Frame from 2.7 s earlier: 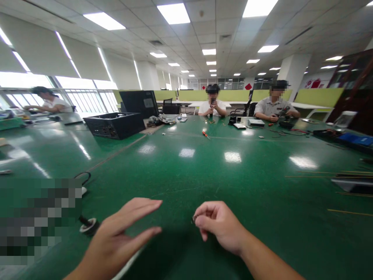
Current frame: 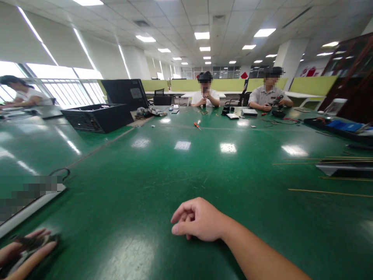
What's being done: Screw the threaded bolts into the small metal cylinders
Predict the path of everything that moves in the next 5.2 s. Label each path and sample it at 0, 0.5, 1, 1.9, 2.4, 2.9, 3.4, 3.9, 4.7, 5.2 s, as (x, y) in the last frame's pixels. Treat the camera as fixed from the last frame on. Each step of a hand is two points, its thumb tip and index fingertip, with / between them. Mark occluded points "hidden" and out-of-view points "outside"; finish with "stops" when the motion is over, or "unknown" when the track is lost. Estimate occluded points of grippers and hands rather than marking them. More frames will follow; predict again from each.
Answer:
metal cylinder with shaft: hidden (162, 196) (190, 197) (189, 201) stops
dark metal coil spring: hidden (171, 193) (204, 199) (207, 205) stops
right hand: (169, 238)/(172, 229) (183, 219)/(184, 190) (203, 210)/(201, 195) (204, 210)/(200, 207) (203, 209)/(202, 212) stops

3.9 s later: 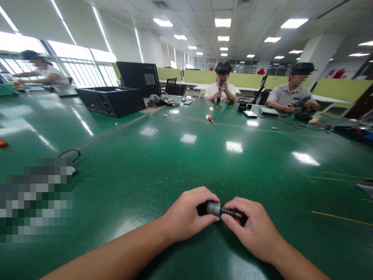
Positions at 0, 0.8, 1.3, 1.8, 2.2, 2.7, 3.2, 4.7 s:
metal cylinder with shaft: (214, 208) (213, 208) (213, 208) (213, 207) (213, 207) (212, 206) (211, 204) (208, 198)
left hand: (217, 217)/(220, 207) (217, 216)/(220, 206) (217, 217)/(220, 207) (216, 216)/(220, 206) (216, 216)/(220, 206) (216, 215)/(220, 204) (215, 212)/(218, 202) (210, 206)/(215, 194)
right hand: (224, 216)/(223, 219) (224, 214)/(224, 218) (224, 215)/(224, 218) (224, 215)/(224, 217) (225, 214)/(224, 217) (225, 213)/(225, 216) (226, 211)/(224, 213) (228, 208)/(225, 208)

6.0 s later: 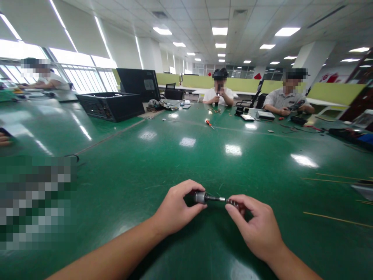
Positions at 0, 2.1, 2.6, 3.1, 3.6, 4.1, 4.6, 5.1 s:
metal cylinder with shaft: (200, 198) (5, 257) (5, 257) outside (186, 224) (209, 202) (210, 205) (211, 205)
dark metal coil spring: (233, 202) hidden hidden (30, 234) (200, 214) (220, 207) (222, 211) (224, 212)
right hand: (230, 206)/(227, 205) outside outside/(196, 279) outside/(197, 276) (222, 226)/(216, 206) (226, 216)/(220, 201) (221, 216)/(217, 212) (223, 216)/(218, 215)

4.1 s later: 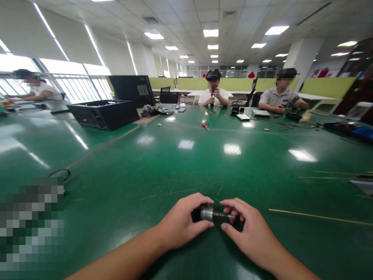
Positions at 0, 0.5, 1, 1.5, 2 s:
right hand: (226, 224)/(219, 207) (221, 224)/(216, 221) (222, 224)/(218, 223) stops

